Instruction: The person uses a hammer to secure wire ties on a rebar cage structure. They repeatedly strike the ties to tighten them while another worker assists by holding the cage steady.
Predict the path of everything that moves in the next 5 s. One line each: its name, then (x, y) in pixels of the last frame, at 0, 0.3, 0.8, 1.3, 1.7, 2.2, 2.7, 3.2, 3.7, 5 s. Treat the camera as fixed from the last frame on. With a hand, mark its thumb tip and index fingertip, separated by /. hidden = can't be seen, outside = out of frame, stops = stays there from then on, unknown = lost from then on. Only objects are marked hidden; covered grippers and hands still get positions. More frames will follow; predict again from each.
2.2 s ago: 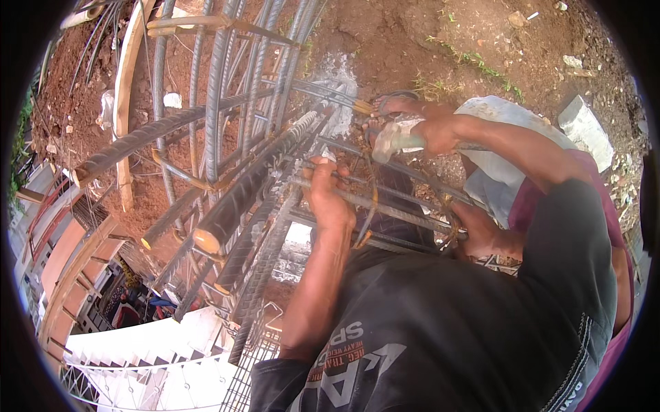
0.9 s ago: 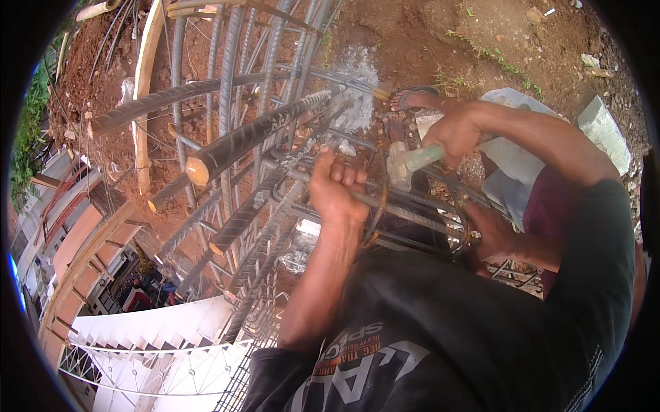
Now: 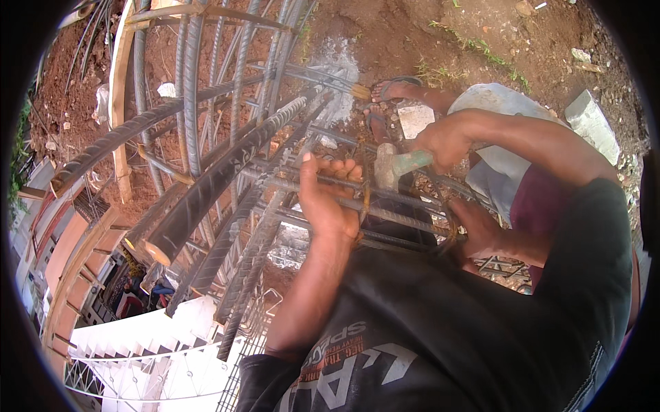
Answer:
small sledgehammer with green handle: (404, 163) (417, 107) (405, 167) (412, 158) (406, 144) (415, 76) (487, 130) (415, 265) (382, 248) hidden
left hand: (305, 157)/(318, 173) (302, 153)/(314, 179) (300, 155)/(316, 185) (305, 152)/(322, 181) (312, 145)/(330, 166) (335, 127)/(352, 139) (325, 268)/(343, 227) (247, 319)/(225, 290) (233, 271)/(206, 244) (295, 262)/(298, 224)
right hand: (441, 169)/(425, 163) (448, 134)/(430, 119) (434, 135)/(408, 114) (452, 159)/(426, 149) (446, 152)/(423, 145) (442, 93)/(436, 79) (490, 177)/(503, 139) (406, 290)/(421, 271) (381, 239)/(378, 239) (374, 184)/(393, 141)

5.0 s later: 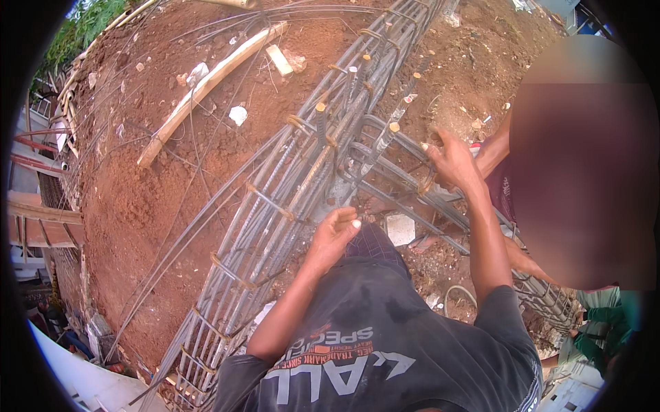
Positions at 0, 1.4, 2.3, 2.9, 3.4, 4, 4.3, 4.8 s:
left hand: (362, 223)/(355, 209) (412, 207)/(411, 202) (376, 196)/(382, 203) (363, 214)/(357, 212) (346, 195)/(341, 191) (337, 202)/(323, 199) (338, 200)/(320, 204) (346, 196)/(317, 169)
right hand: (430, 147)/(436, 128) (417, 141)/(417, 146) (396, 158)/(396, 163) (393, 152)/(395, 156) (389, 153)/(396, 160) (392, 161)/(398, 164) (390, 164)/(392, 168) (390, 150)/(396, 156)

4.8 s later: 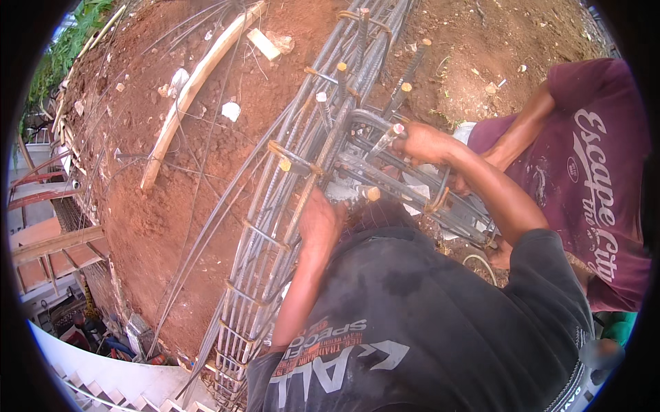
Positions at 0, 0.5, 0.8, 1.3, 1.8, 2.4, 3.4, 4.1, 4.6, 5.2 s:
small sledgehammer with green handle: hidden hidden hidden (409, 343) (412, 320) (417, 261) (340, 233) (355, 213) (359, 222) (364, 222)
left hand: (346, 200)/(313, 176) (254, 310)/(233, 267) (266, 273)/(248, 239) (269, 266)/(242, 241) (268, 255)/(236, 244) (283, 244)/(275, 222) (272, 272)/(280, 256) (261, 267)/(280, 257) (259, 265)/(280, 257) (253, 266)/(272, 258)
right hand: (390, 148)/(398, 148) (463, 191)/(481, 168) (415, 315)/(427, 310) (400, 341)/(404, 344) (418, 334)/(423, 335) (412, 276)/(417, 252) (344, 241)/(333, 235) (356, 231)/(362, 207) (360, 241)/(366, 219) (359, 248)/(368, 228)

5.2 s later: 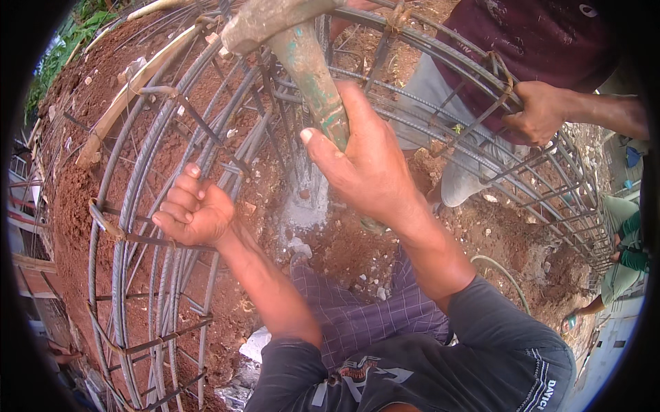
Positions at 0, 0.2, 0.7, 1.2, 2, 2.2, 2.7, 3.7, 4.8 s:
small sledgehammer with green handle: (318, 88) (287, 120) (296, 112) (318, 150) (330, 166) (290, 112) (293, 125) (309, 136) (275, 122)
left hand: (150, 217)/(186, 220) (149, 213)/(183, 220) (145, 212)/(181, 222) (151, 219)/(191, 223) (146, 221)/(183, 236) (145, 219)/(182, 234) (148, 218)/(184, 232) (140, 222)/(178, 235) (139, 227)/(176, 235)
right hand: (319, 146)/(328, 112) (294, 156)/(299, 134) (310, 152)/(316, 133) (313, 177)/(323, 162) (298, 165)/(304, 153) (290, 142)/(297, 133) (284, 150)/(297, 135) (288, 149)/(296, 134) (270, 143)/(275, 136)

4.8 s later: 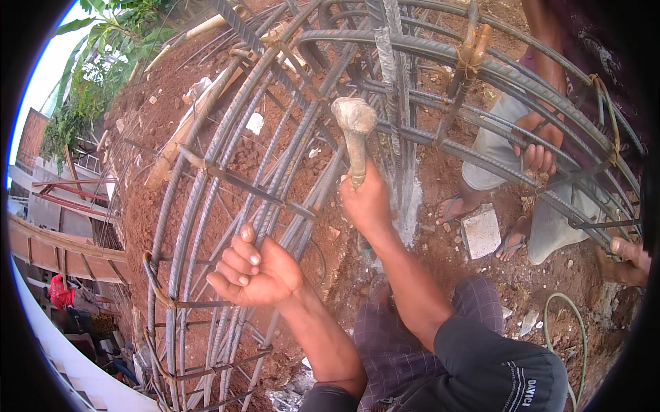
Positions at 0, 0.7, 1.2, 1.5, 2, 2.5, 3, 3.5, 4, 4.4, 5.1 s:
small sledgehammer with green handle: (357, 154) (422, 217) (411, 211) (468, 183) outside outside (506, 17) (451, 229) (422, 269) (460, 154) (397, 231)
left hand: (205, 275)/(243, 285) (215, 250)/(254, 259) (223, 244)/(260, 257) (232, 240)/(268, 252) (269, 240)/(284, 243) (281, 242)/(306, 223) (269, 238)/(316, 225) (258, 238)/(310, 225) (282, 235)/(321, 237) (268, 131)/(256, 110) (290, 122)/(285, 112)
right hand: (352, 179)/(357, 170) (390, 226)/(391, 226) (384, 232)/(394, 223) (443, 224)/(438, 178) outside outside (482, 16)/(499, 36) (404, 298)/(430, 242) (387, 298)/(402, 263) (408, 232)/(442, 171) (347, 262)/(388, 215)

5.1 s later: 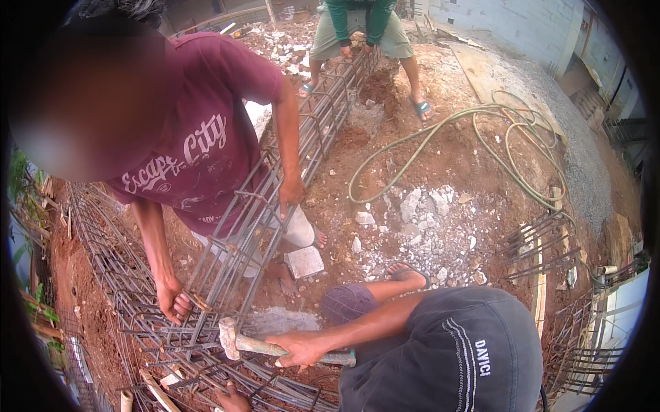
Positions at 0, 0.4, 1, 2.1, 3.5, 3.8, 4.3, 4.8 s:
small sledgehammer with green handle: (270, 348) (270, 344) (274, 350) (237, 331) (274, 349) (279, 351) (285, 353) (285, 356)
right hand: (278, 363)/(266, 350) (282, 359)/(268, 341) (287, 365)/(275, 348) (249, 351)/(236, 330) (273, 360)/(269, 355) (276, 360)/(273, 355) (280, 363)/(279, 359) (280, 366)/(283, 361)

